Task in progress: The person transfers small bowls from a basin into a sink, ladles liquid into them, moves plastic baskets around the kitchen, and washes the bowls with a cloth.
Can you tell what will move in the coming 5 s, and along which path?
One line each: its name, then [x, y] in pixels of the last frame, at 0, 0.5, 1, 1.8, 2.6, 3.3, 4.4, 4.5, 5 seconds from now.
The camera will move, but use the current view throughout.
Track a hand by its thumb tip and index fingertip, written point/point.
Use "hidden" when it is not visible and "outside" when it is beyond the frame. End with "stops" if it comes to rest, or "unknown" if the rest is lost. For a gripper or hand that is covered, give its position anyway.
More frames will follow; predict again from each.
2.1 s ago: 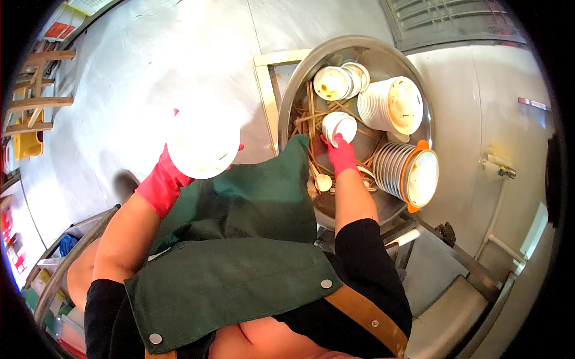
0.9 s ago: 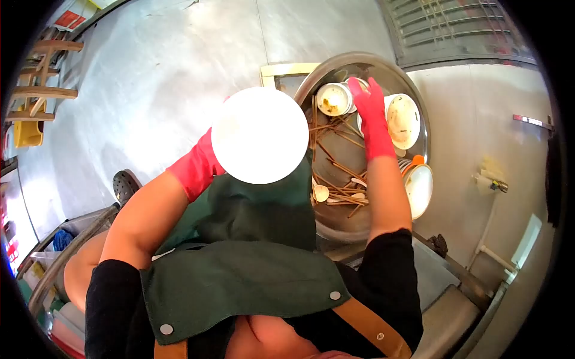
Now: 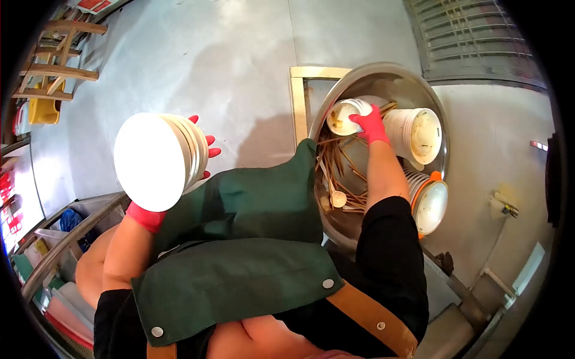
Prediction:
stack of white bowls: [165, 159] [178, 120] [128, 151] hidden hidden outside outside outside outside
stack of stained white bowls: [349, 117] [347, 137] [336, 159] hidden outside outside outside stops
left hand: [154, 130]/[195, 120] [166, 100]/[212, 94] [23, 126]/[91, 83] unknown
right hand: [351, 115]/[370, 105] [347, 141]/[347, 137] [338, 172]/[329, 162] unknown

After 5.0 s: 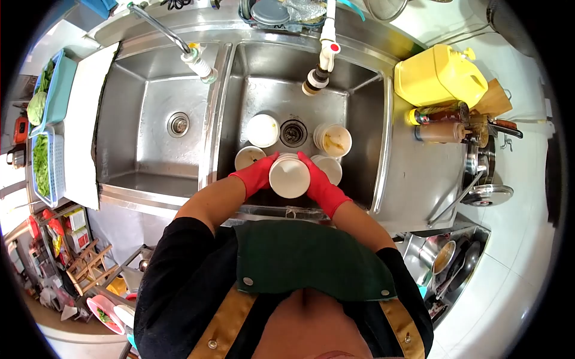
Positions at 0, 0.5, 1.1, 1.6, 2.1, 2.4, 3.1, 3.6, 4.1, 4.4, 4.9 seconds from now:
left hand: [282, 149]/[296, 158] [277, 151]/[288, 160] [291, 174]/[292, 153] [302, 124]/[298, 117] [298, 129]/[296, 126] [298, 130]/[295, 128] [110, 237]/[118, 220] [128, 313]/[125, 300] [94, 278]/[92, 267] [85, 259]/[84, 249] [105, 223]/[109, 218]
right hand: [303, 151]/[286, 158] [303, 153]/[291, 156] [303, 160]/[306, 151] [371, 157]/[365, 145] [405, 199]/[400, 184] [406, 203]/[402, 186] [243, 197]/[231, 172] [89, 283]/[90, 267] [81, 263]/[83, 253] [86, 242]/[89, 233] [107, 169]/[112, 164]

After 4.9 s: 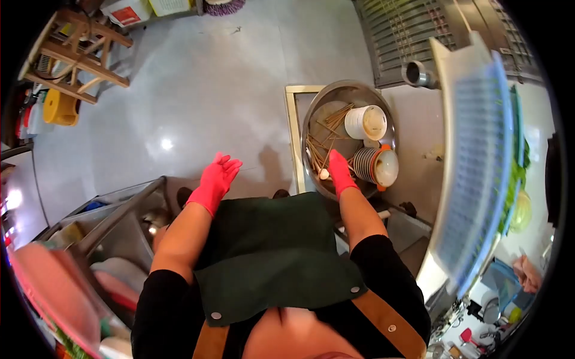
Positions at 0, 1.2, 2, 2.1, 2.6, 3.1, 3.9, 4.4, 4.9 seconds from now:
small white dish: hidden hidden [361, 137] [355, 139] [333, 159] [280, 156] outside outside [385, 349]
left hand: [220, 153]/[231, 157] [253, 145]/[246, 145] [206, 177]/[198, 174] [213, 174]/[205, 168] [236, 141]/[229, 133] [230, 169]/[227, 169] outside/[343, 350] outside [387, 349]/[387, 344]
right hand: [333, 151]/[332, 152] [364, 127]/[365, 126] [350, 141]/[355, 141] [343, 143]/[348, 143] [332, 153]/[339, 153] [274, 159]/[281, 156] outside outside outside

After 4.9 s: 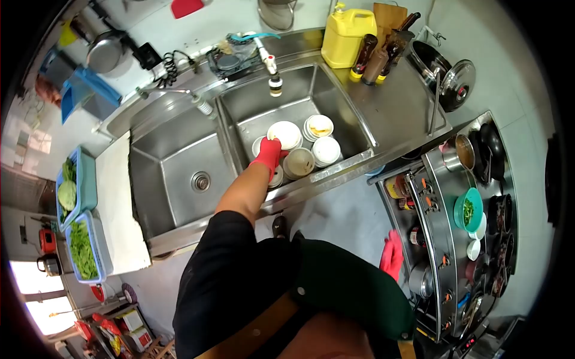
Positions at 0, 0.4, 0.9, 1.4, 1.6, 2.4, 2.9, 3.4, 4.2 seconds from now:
swivel faucet with white filter: [187, 92] [187, 92] [187, 92] [172, 111] [146, 143] [147, 133] [147, 133] [182, 82] [192, 81]
left hand: [277, 138]/[276, 136] [285, 134]/[283, 130] [289, 127]/[289, 122] [195, 107]/[190, 99] [161, 139]/[156, 127] [169, 163]/[178, 155] [192, 159]/[195, 161] [188, 182]/[197, 190] [226, 159]/[211, 163]
right hand: [388, 246]/[392, 235] [383, 273]/[384, 268] [376, 233]/[379, 222] [316, 169]/[308, 162] [239, 161]/[235, 159] [177, 166]/[179, 163] [152, 141]/[142, 134] [208, 84]/[204, 77] [426, 118]/[433, 119]

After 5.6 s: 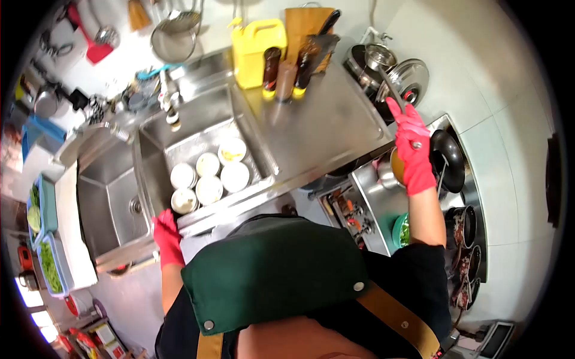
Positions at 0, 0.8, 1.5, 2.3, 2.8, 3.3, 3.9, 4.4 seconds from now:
long steel ladle: [395, 94] [232, 200] [228, 169] [353, 84] [378, 75] [377, 75] [390, 96] [278, 178]
left hand: [153, 216]/[163, 210] [152, 216]/[167, 213] [153, 213]/[168, 213] [155, 213]/[168, 211] [154, 199]/[159, 202] [163, 217]/[174, 213] [172, 211]/[179, 209] [173, 210]/[181, 209]
right hand: [412, 110]/[394, 100] [290, 230]/[276, 236] [269, 200]/[263, 202] [367, 181]/[373, 158] [365, 89]/[364, 89] [389, 78]/[378, 72] [421, 128]/[395, 120] [342, 220]/[318, 216]

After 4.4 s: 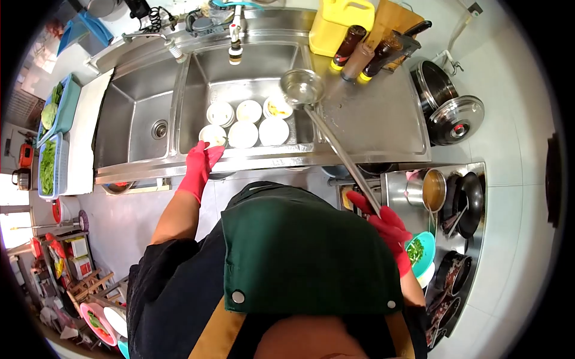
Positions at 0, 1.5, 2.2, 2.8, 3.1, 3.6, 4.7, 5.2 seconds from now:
long steel ladle: [334, 144] [452, 91] [435, 93] [457, 118] [391, 150] [300, 152] [356, 137] [360, 107]
left hand: [202, 141]/[209, 143] [201, 140]/[203, 141] [197, 162]/[202, 160] [209, 145]/[220, 146] stops
right hand: [383, 209]/[360, 196] [441, 116]/[438, 112] [447, 99]/[444, 93] [470, 154]/[455, 139] [428, 222]/[402, 205] [360, 213]/[336, 200] [393, 215]/[381, 192] [385, 203]/[392, 167]

